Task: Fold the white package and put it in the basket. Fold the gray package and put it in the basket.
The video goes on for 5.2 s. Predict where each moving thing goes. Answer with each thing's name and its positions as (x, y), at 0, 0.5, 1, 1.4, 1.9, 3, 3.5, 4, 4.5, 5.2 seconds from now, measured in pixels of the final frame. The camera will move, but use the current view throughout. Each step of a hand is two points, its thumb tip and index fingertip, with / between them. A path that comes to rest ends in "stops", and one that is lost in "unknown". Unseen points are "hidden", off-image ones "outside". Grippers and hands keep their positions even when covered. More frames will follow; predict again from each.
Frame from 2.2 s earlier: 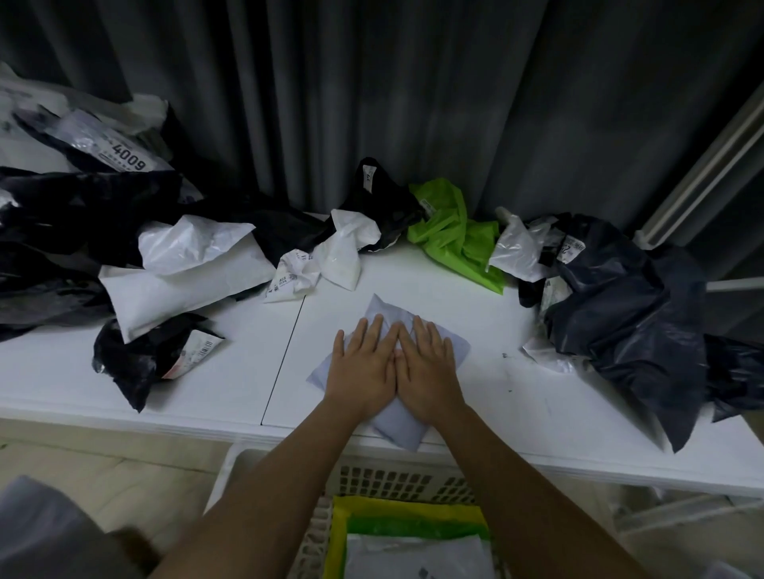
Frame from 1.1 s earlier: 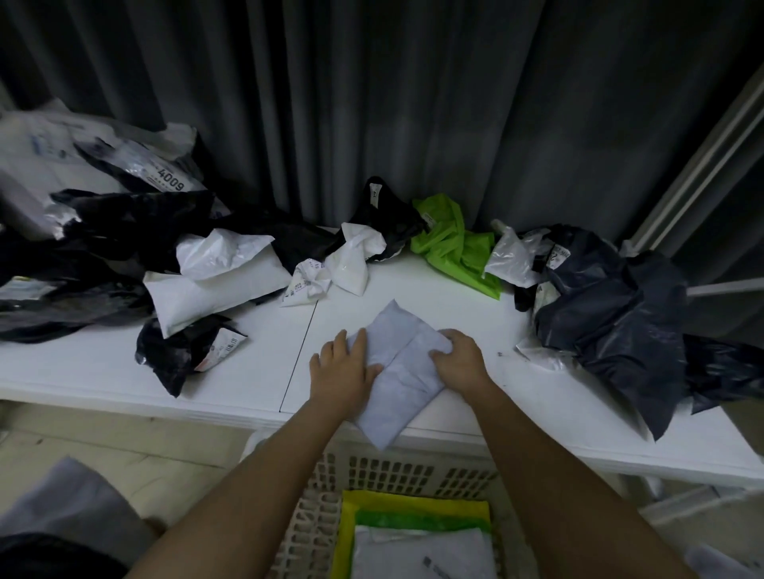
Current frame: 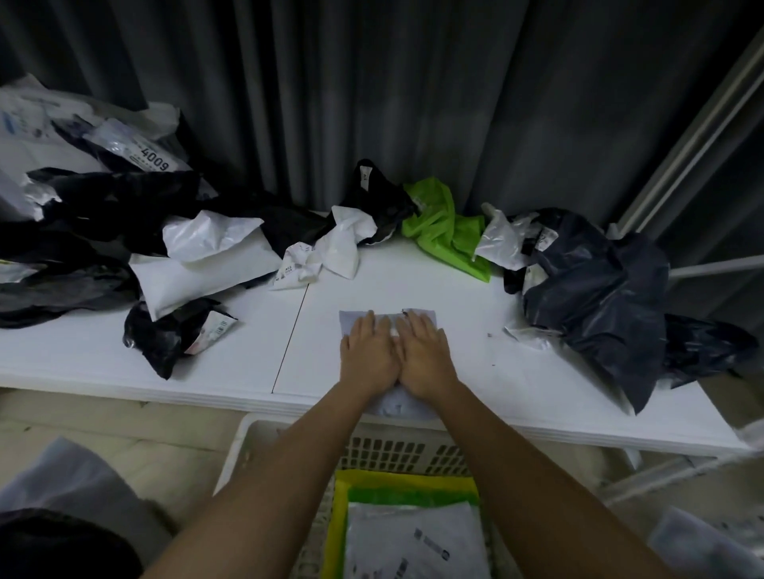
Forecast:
light gray-blue mailer bag: (388, 362) (386, 373) (385, 376) (382, 380) (390, 371) outside stops
large dark gray mailer bag: (600, 298) (600, 298) (600, 298) (600, 298) (600, 298) (600, 298) (606, 298) (588, 292) (603, 257) (414, 230)
left hand: (393, 333)/(383, 311) (389, 354)/(380, 331) (388, 355)/(381, 321) (387, 355)/(379, 324) (389, 358)/(376, 327) (405, 494)/(399, 474) (514, 329)/(500, 306) (564, 299)/(550, 285) (564, 224)/(567, 251) (358, 200)/(361, 205)
right hand: (395, 333)/(397, 312) (389, 353)/(391, 323) (389, 356)/(392, 323) (387, 354)/(392, 325) (397, 363)/(443, 331) (444, 473)/(445, 444) (573, 323)/(567, 295) (601, 275)/(621, 252) (631, 222)/(629, 225) (477, 234)/(467, 220)

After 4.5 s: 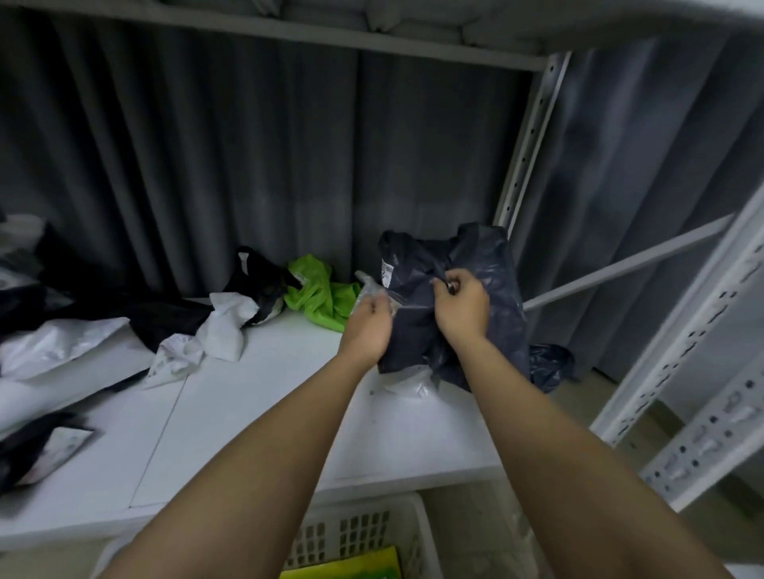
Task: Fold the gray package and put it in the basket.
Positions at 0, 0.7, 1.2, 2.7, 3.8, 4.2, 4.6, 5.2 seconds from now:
large dark gray mailer bag: (451, 304) (269, 308) (286, 346) (284, 425) (287, 428) (287, 429) (277, 422) (269, 411)
left hand: (382, 289)/(393, 309) (157, 301)/(173, 302) (193, 317)/(180, 324) (258, 414)/(266, 390) (264, 432)/(262, 408) (266, 435)/(261, 408) (254, 502)/(238, 463) (161, 488)/(154, 476)
right hand: (438, 278)/(439, 281) (289, 311)/(281, 300) (312, 365)/(326, 340) (265, 415)/(281, 388) (275, 433)/(290, 404) (276, 434)/(290, 405) (263, 531)/(279, 464) (303, 503)/(285, 447)

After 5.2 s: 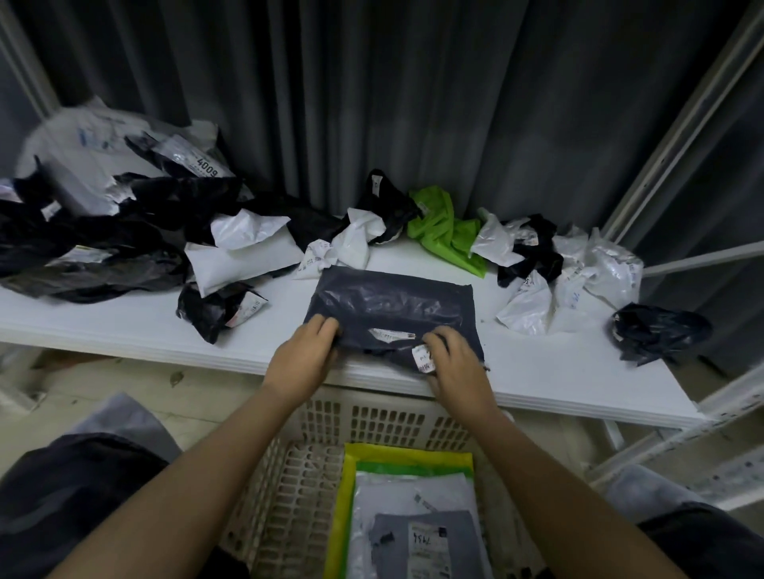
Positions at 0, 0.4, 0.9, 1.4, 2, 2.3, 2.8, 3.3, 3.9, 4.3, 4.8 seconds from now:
large dark gray mailer bag: (394, 316) (389, 323) (400, 299) (404, 284) (401, 313) (394, 308) (394, 331) (402, 354) (398, 355) (396, 355) (398, 343)
left hand: (334, 347)/(329, 337) (312, 288)/(312, 290) (416, 309)/(393, 230) (471, 276)/(398, 185) (378, 235)/(383, 170) (331, 227)/(343, 186) (302, 220)/(300, 227) (373, 284)/(363, 261) (402, 315)/(397, 283) (402, 316)/(394, 286) (400, 310)/(389, 282)
right hand: (431, 388)/(426, 340) (453, 309)/(445, 313) (454, 243)/(451, 252) (439, 195)/(416, 208) (461, 222)/(438, 180) (513, 194)/(529, 193) (502, 233)/(499, 246) (481, 281)/(486, 287) (400, 310)/(411, 285) (399, 309)/(410, 285) (391, 348)/(403, 320)

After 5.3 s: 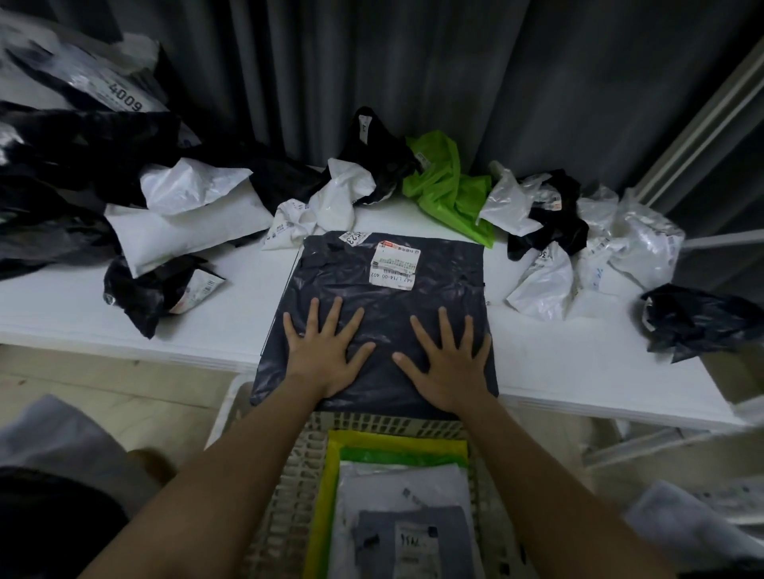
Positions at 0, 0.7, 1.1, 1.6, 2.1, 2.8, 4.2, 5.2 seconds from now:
large dark gray mailer bag: (382, 325) (384, 346) (384, 349) (384, 355) (381, 344) (401, 275) (401, 319) (401, 519)
left hand: (374, 343)/(362, 303) (379, 338)/(353, 326) (387, 281)/(380, 250) (384, 285)/(378, 258) (302, 309)/(281, 302) (379, 289)/(370, 268) (320, 273)/(299, 289) (321, 514)/(314, 478)
right hand: (396, 354)/(415, 313) (406, 359)/(424, 327) (391, 287)/(397, 259) (389, 291)/(407, 263) (469, 334)/(474, 307) (485, 272)/(488, 249) (477, 285)/(470, 285) (470, 530)/(471, 451)

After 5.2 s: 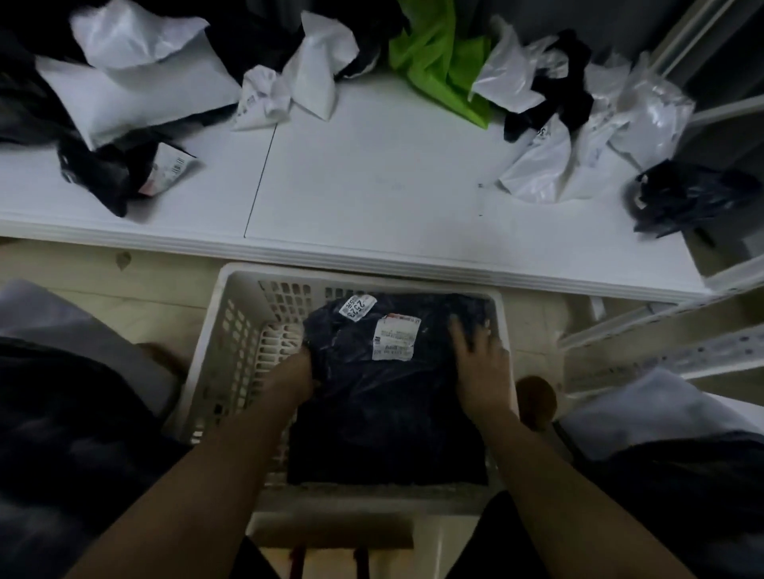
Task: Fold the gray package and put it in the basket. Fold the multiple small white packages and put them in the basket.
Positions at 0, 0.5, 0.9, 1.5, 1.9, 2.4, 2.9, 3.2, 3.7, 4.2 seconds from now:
large dark gray mailer bag: (392, 388) (387, 405) (391, 347) stops
small glossy white mailer bag: (540, 164) (540, 164) (540, 164) (542, 146) (503, 103) (399, 128) (348, 151) (354, 194) (381, 196) (378, 194)
left hand: (319, 383)/(311, 357) (342, 386)/(343, 369) (406, 306)/(399, 318) (504, 150)/(493, 149) (546, 119)/(496, 82) (373, 129)/(399, 123) (300, 128)/(317, 154) (322, 174)/(319, 175) (381, 186)/(376, 169) (376, 194)/(367, 170)
right hand: (452, 389)/(456, 326) (410, 418)/(405, 376) (430, 302)/(432, 307) (521, 214)/(514, 172) (526, 90)/(531, 80) (430, 142)/(425, 104) (404, 169)/(399, 165) (395, 181)/(395, 189) (386, 182)/(385, 171) (382, 185)/(383, 166)

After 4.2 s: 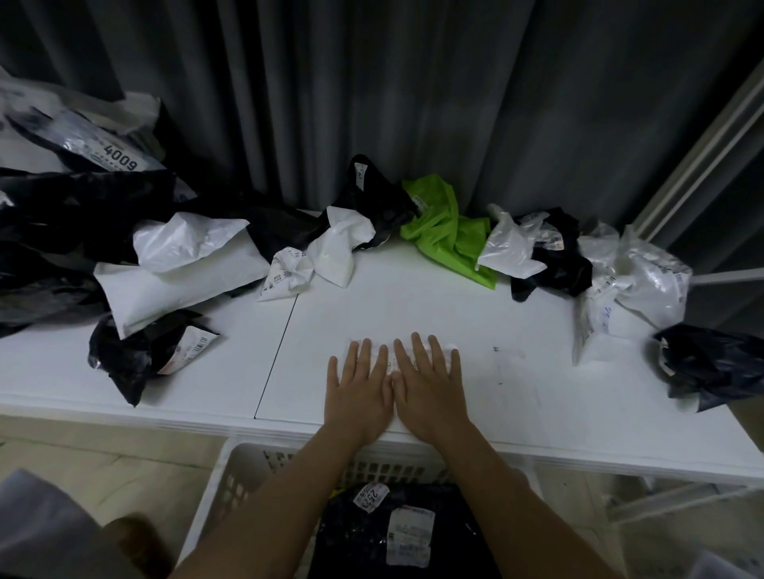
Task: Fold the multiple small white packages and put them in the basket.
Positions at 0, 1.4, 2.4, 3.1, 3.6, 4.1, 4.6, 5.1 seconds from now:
small glossy white mailer bag: (394, 372) (397, 366) (399, 368) (410, 380) (410, 380) (410, 380) (412, 392) (407, 382)
small white printed mailer bag: (288, 273) (289, 267) (291, 273) (348, 309) (414, 335) (411, 345) (413, 350) (407, 356)
left hand: (391, 370)/(382, 339) (308, 302)/(305, 270) (292, 307)/(284, 283) (326, 326)/(327, 312) (388, 331)/(393, 321) (385, 345)/(380, 344) (408, 332)/(403, 335) (406, 360)/(398, 326)
right hand: (398, 369)/(397, 336) (390, 339)/(393, 318) (374, 351)/(365, 342) (348, 329)/(358, 286) (434, 342)/(428, 334) (442, 359)/(437, 351) (427, 331)/(427, 323) (415, 367)/(419, 335)

